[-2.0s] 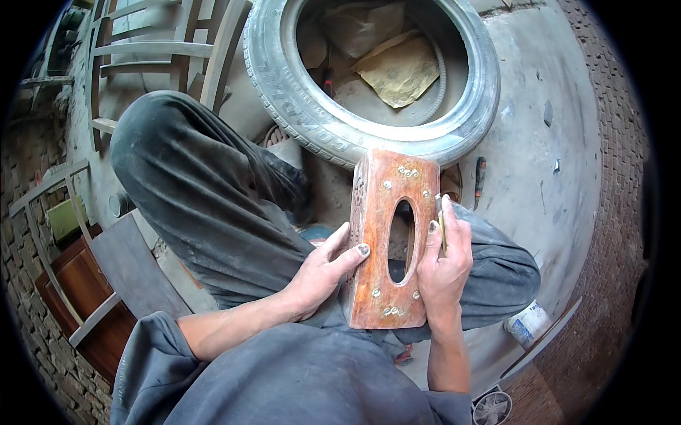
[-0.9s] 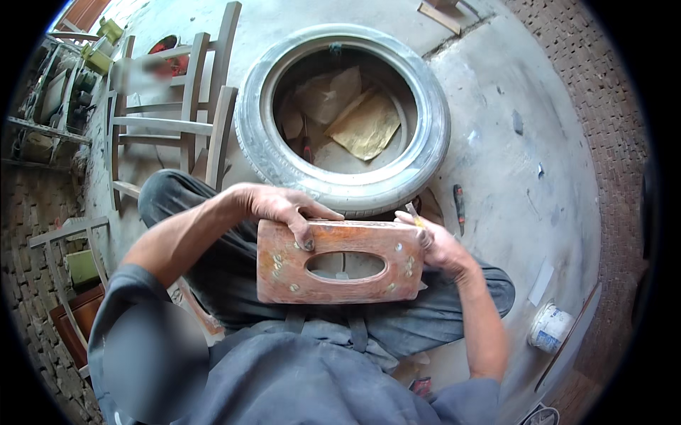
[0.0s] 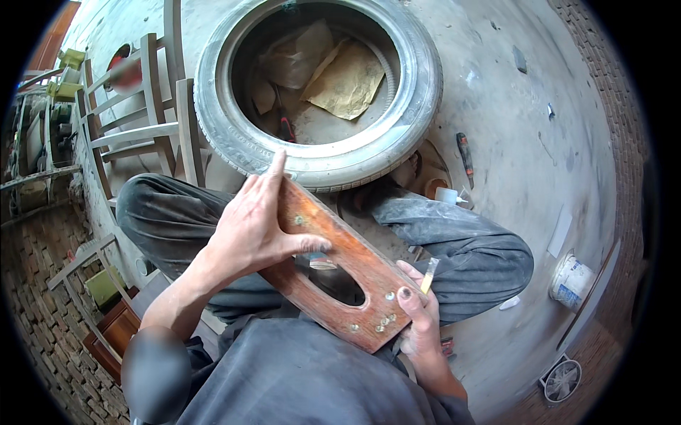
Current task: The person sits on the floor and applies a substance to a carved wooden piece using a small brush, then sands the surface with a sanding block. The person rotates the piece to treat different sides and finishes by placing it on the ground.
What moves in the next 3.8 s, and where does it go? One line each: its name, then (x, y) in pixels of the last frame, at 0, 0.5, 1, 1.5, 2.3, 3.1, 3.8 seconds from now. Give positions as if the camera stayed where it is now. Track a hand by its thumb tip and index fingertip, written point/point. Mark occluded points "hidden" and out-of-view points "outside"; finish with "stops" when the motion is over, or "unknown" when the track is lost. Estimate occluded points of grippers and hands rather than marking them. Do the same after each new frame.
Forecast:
carved wooden tissue box: (332, 266) (332, 249) (323, 239) (336, 243) stops
yellow-handled scraper blade: (428, 278) (412, 278) (391, 279) (390, 261) (391, 255) stops
left hand: (323, 245)/(274, 148) (304, 210)/(306, 143) (302, 189)/(322, 132) (310, 186)/(334, 135) (318, 186)/(343, 142) stops
right hand: (401, 291)/(397, 265) (386, 280)/(395, 262) (371, 283)/(389, 256) (394, 281)/(379, 243) (396, 276)/(379, 243) (397, 272)/(375, 236) (395, 269)/(374, 233)

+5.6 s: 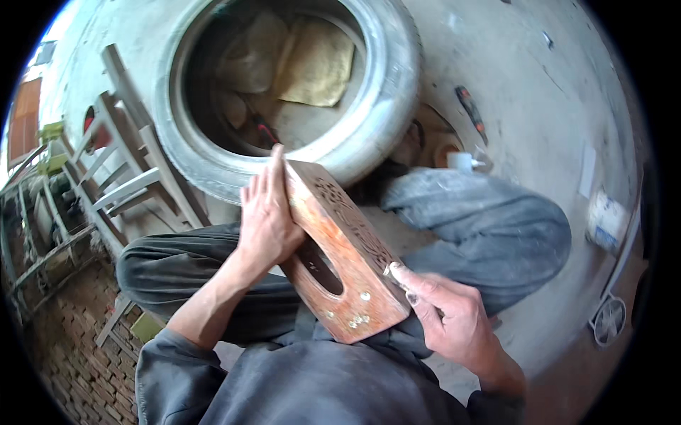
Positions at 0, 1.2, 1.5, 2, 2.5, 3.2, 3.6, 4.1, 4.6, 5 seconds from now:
yellow-handled scraper blade: (404, 283) (372, 250) (368, 247) (354, 232) (355, 232) (346, 224) (351, 230) (345, 222) (344, 222) (388, 188)
left hand: (308, 208)/(277, 146) (307, 214)/(276, 163) (308, 215)/(276, 163) (308, 215)/(277, 163) (312, 216)/(278, 163) (308, 217)/(277, 164) (314, 221)/(277, 166) (309, 218)/(277, 166) (308, 217)/(277, 166) (308, 224)/(276, 164)
right hand: (415, 296)/(395, 269) (387, 266)/(359, 240) (384, 265)/(355, 239) (369, 245)/(343, 222) (364, 242)/(340, 218) (359, 236)/(335, 211) (360, 239)/(336, 215) (350, 233)/(329, 209) (353, 231)/(330, 206) (375, 199)/(358, 167)

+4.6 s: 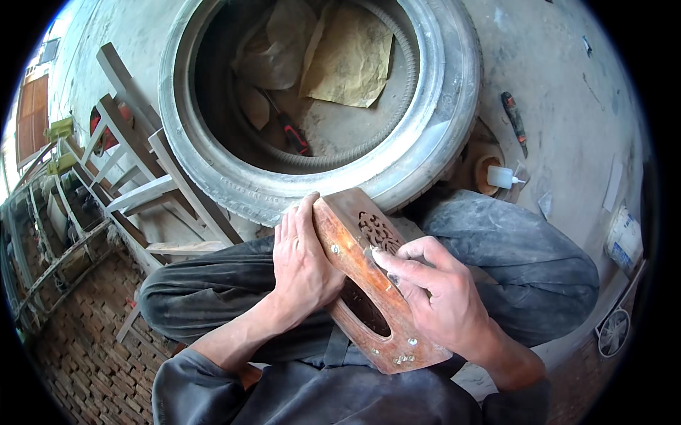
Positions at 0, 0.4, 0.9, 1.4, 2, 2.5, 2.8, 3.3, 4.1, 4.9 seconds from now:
carved wooden tissue box: (375, 282) (366, 287) (341, 323) (332, 379) (334, 375) stops
yellow-handled scraper blade: (393, 268) (447, 244) (376, 305) (411, 362) (413, 372) (427, 376) (425, 376) (397, 375) (425, 375) (394, 378)
left hand: (346, 246)/(314, 191) (347, 254)/(311, 185) (370, 277)/(374, 209) (378, 356)/(412, 317) (383, 355)/(418, 314) (384, 359)/(420, 320) (383, 359)/(420, 318) (384, 357)/(420, 314) (388, 354)/(423, 316) (388, 354)/(424, 317)
right hand: (400, 276)/(379, 251) (430, 251)/(416, 215) (401, 305)/(355, 278) (414, 371)/(389, 353) (414, 373)/(380, 370) (416, 373)/(382, 375) (417, 374)/(384, 373) (404, 377)/(370, 376) (412, 370)/(381, 370) (398, 377)/(363, 376)

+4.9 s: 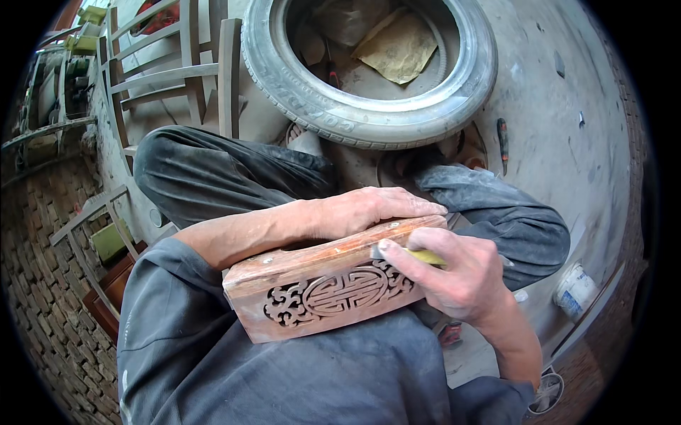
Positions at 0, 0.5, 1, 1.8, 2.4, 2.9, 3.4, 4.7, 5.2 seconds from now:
carved wooden tissue box: (336, 280) (335, 283) (339, 173) (327, 128) (329, 129) (314, 136) (350, 135) (357, 141) (356, 137)
yellow-handled scraper blade: (424, 256) (435, 248) (589, 233) (417, 231) (417, 231) hidden hidden hidden hidden
narrow white sanding stick: hidden hidden hidden (451, 201) (436, 222) (507, 204) hidden (401, 77) (399, 130)
left hand: (405, 248)/(441, 216) (408, 250)/(444, 218) (387, 97)/(395, 86) (335, 59)/(360, 41) (339, 61)/(362, 42) (334, 80)/(349, 56) (370, 84)/(383, 53) (352, 92)/(369, 49) (350, 92)/(367, 47)
right hand: (418, 269)/(395, 247) (428, 259)/(403, 241) (572, 224)/(573, 222) (441, 208)/(444, 208) (432, 221)/(435, 224) (516, 193)/(522, 191) (534, 209)/(542, 208) (397, 93)/(400, 101) (397, 132)/(401, 146)

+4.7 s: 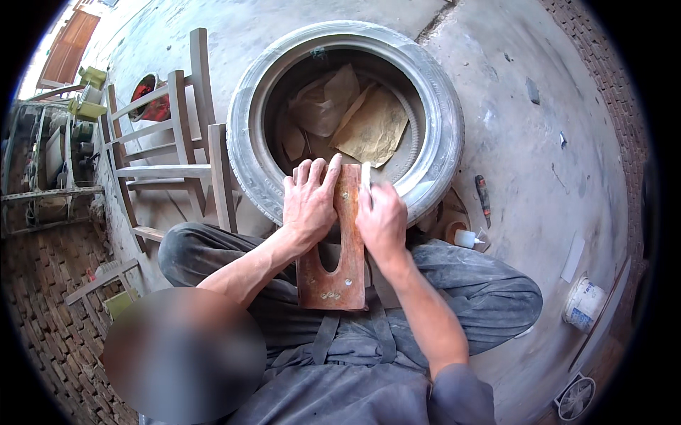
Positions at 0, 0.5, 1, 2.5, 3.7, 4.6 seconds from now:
narrow white sanding stick: (366, 178) (367, 232) (366, 194) hidden hidden hidden
folded blue-gray sandpaper: hidden hidden hidden (387, 264) (371, 270) (370, 267)
right hand: (364, 195)/(367, 201) (364, 235)/(370, 246) (365, 210)/(370, 221) (381, 256)/(382, 249) (361, 266)/(366, 268) (359, 253)/(363, 257)

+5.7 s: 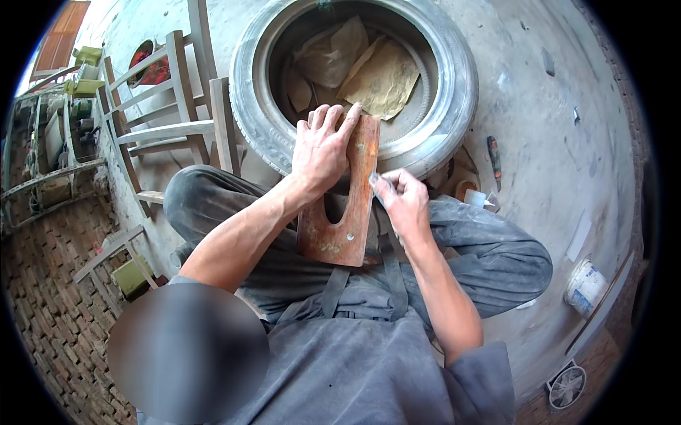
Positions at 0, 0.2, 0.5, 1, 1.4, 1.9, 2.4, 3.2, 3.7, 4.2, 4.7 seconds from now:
folded blue-gray sandpaper: (384, 185) (387, 172) (382, 179) (388, 180) (382, 171) (379, 166) (379, 166) (379, 162) (382, 168) (382, 180) (384, 200)
right hand: (373, 174)/(377, 181) (374, 171)/(378, 178) (374, 175)/(378, 181) (375, 177)/(381, 183) (375, 164)/(384, 172) (376, 161)/(384, 171) (375, 160)/(382, 171) (374, 157)/(381, 167) (376, 156)/(382, 169) (376, 160)/(383, 171) (377, 170)/(382, 179)

